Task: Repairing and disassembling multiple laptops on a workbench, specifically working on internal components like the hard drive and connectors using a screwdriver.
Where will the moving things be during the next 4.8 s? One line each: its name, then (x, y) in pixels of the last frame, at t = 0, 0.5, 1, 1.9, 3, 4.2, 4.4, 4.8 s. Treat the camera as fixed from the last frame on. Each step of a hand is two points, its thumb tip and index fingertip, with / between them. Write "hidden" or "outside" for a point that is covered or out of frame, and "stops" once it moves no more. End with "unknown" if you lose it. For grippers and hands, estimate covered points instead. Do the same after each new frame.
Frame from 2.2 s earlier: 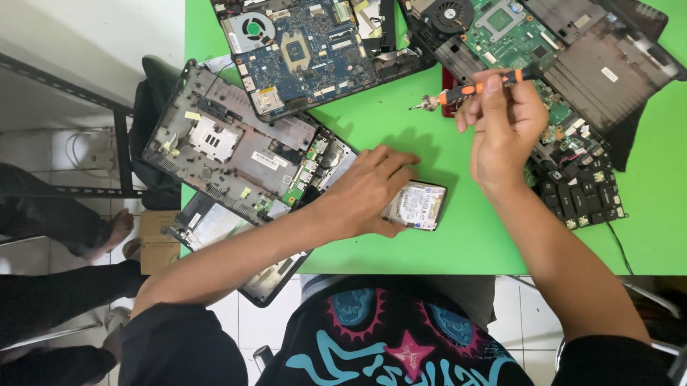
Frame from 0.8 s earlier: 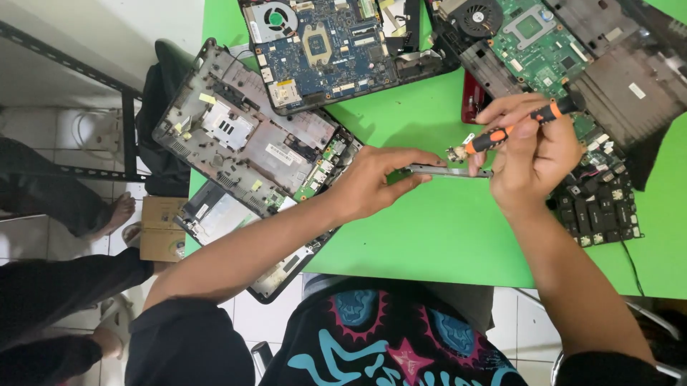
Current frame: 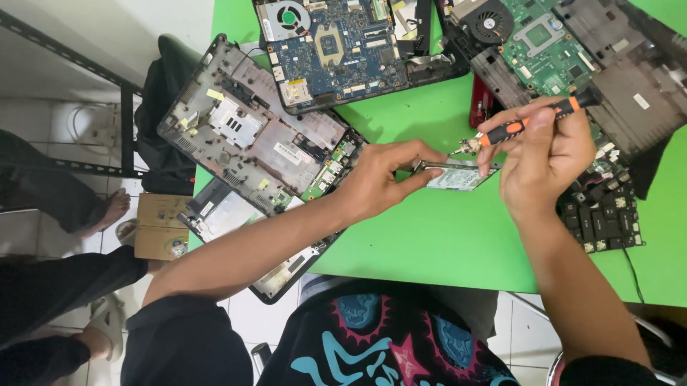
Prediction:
orange and black screwdriver: (518, 125) (522, 139) (503, 148) (502, 152) (444, 139) (443, 144) stops
left hand: (438, 175)/(446, 161) (441, 185)/(436, 176) (440, 189)/(432, 181) (440, 189)/(427, 168) (436, 186)/(427, 147) (439, 185)/(431, 146) stops
right hand: (544, 112)/(521, 117) (531, 130)/(514, 133) (507, 140)/(496, 142) (502, 151)/(490, 147) (429, 151)/(431, 106) (448, 136)/(439, 111) (441, 137)/(444, 117) (449, 138)/(461, 117)

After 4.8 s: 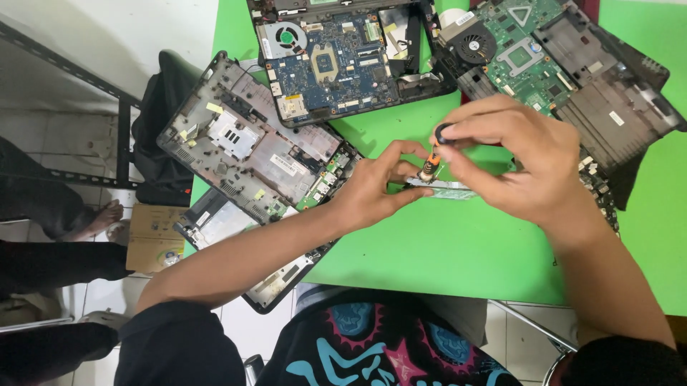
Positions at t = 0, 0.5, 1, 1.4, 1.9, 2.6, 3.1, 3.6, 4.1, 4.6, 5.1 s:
orange and black screwdriver: (435, 157) (442, 156) (442, 156) (442, 156) (438, 152) (439, 153) (447, 147) (510, 116) (465, 134) (467, 138) (468, 142)
left hand: (431, 196)/(424, 160) (430, 195)/(424, 158) (429, 194)/(423, 156) (429, 195)/(424, 156) (429, 195)/(423, 155) (429, 196)/(421, 153) (430, 194)/(426, 156) (420, 186)/(420, 170) (421, 175)/(419, 144) (422, 165)/(419, 154) (421, 170)/(419, 165)
right hand: (438, 150)/(449, 130) (447, 159)/(471, 141) (439, 169)/(463, 140) (436, 168)/(464, 140) (443, 168)/(454, 138) (447, 165)/(466, 136) (457, 156)/(473, 120) (532, 101)/(565, 93) (491, 115)/(519, 112) (484, 128)/(523, 126) (478, 132)/(523, 131)

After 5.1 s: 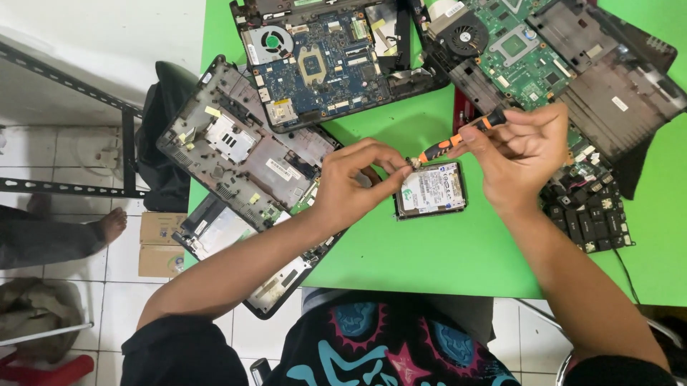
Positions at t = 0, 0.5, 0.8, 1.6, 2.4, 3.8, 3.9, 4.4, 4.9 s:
left hand: (408, 171)/(406, 166) (409, 176)/(405, 172) (408, 177)/(406, 171) (411, 177)/(416, 159) (411, 186)/(413, 178) (401, 169)/(387, 143) stops
right hand: (466, 129)/(511, 126) (457, 143)/(504, 137) (458, 149)/(502, 137) (477, 119)/(513, 114) (468, 122)/(498, 112) (489, 113)/(511, 108) (489, 112)/(510, 108) (490, 113)/(511, 108) (494, 118)/(520, 118)

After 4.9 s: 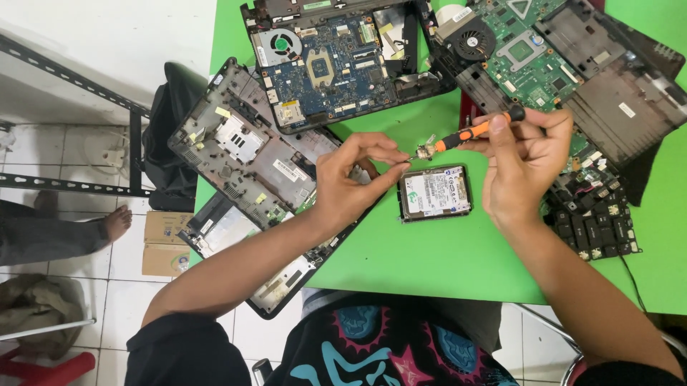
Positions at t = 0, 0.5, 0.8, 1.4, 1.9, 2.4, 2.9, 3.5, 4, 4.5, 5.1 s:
silver laptop hard drive: (435, 192) (435, 192) (436, 190) (443, 186) (446, 187) (440, 191) (434, 187) (430, 184) (410, 190) stops
orange and black screwdriver: (468, 134) (464, 129) (483, 121) (495, 125) (495, 139) (482, 168) (478, 197) (461, 212) (417, 193) (421, 191) (414, 188)
left hand: (405, 166)/(394, 144) (414, 173)/(403, 141) (424, 223)/(427, 157) (428, 204)/(425, 182) (422, 203)/(419, 186) (423, 202)/(417, 193) (417, 200)/(414, 191) (415, 196)/(411, 186) stops
right hand: (500, 121)/(527, 121) (496, 112)/(513, 111) (514, 104)/(531, 104) (530, 104)/(554, 104) (531, 118)/(563, 118) (514, 151)/(552, 150) (500, 196)/(536, 199) (486, 225)/(503, 225) (429, 209)/(434, 195) (433, 199)/(471, 200) (433, 199)/(453, 195)

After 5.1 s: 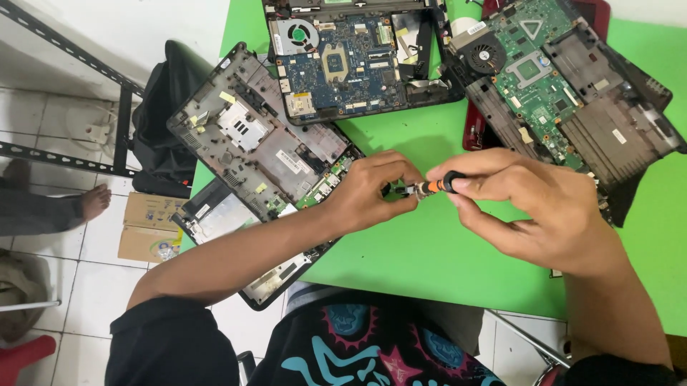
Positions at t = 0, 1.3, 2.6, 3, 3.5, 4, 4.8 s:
silver laptop hard drive: (421, 190) (422, 189) (420, 185) (421, 186) (442, 186) (420, 175) (442, 173)
orange and black screwdriver: (435, 187) (443, 185) (438, 179) (439, 180) (439, 176) (436, 170) (537, 149)
left hand: (419, 196)/(419, 184) (423, 193)/(413, 188) (423, 191)/(415, 184) (420, 190)/(416, 186) (421, 193)/(411, 187) (421, 183)/(411, 176) (424, 183)/(426, 170)
right hand: (452, 199)/(475, 197) (442, 193)/(479, 191) (442, 192)/(468, 183) (440, 189)/(467, 180) (434, 186)/(471, 167) (435, 188)/(465, 174) (554, 132)/(607, 122)

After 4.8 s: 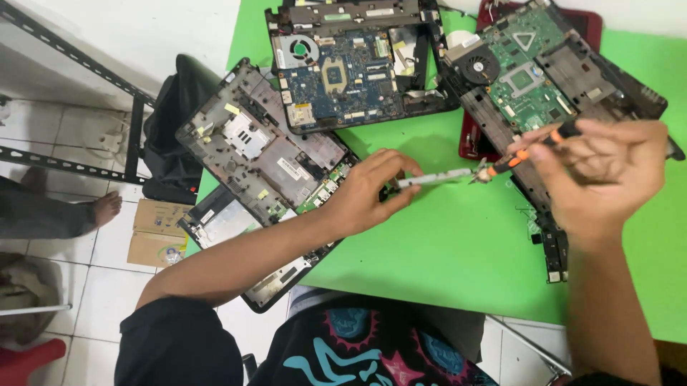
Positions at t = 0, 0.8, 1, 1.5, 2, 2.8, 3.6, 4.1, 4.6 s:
silver laptop hard drive: (435, 178) (434, 211) stops
orange and black screwdriver: (524, 154) (500, 155) (491, 157) (473, 171) (461, 178) (460, 179) (461, 179) (467, 184) (462, 174)
left hand: (418, 188)/(420, 176) (419, 254)/(431, 220) (429, 228)/(430, 213) (426, 213)/(441, 196) (427, 217)/(440, 201) (429, 208)/(434, 201) (427, 202)/(435, 196) (428, 219)/(436, 197) (421, 209)/(424, 183)
right hand: (540, 138)/(589, 128) (529, 142)/(546, 128) (512, 149)/(525, 130) (490, 162)/(498, 138) (476, 166)/(483, 145) (482, 164)/(490, 148) (481, 161)/(501, 151) (488, 160)/(511, 157) (497, 157)/(508, 151)

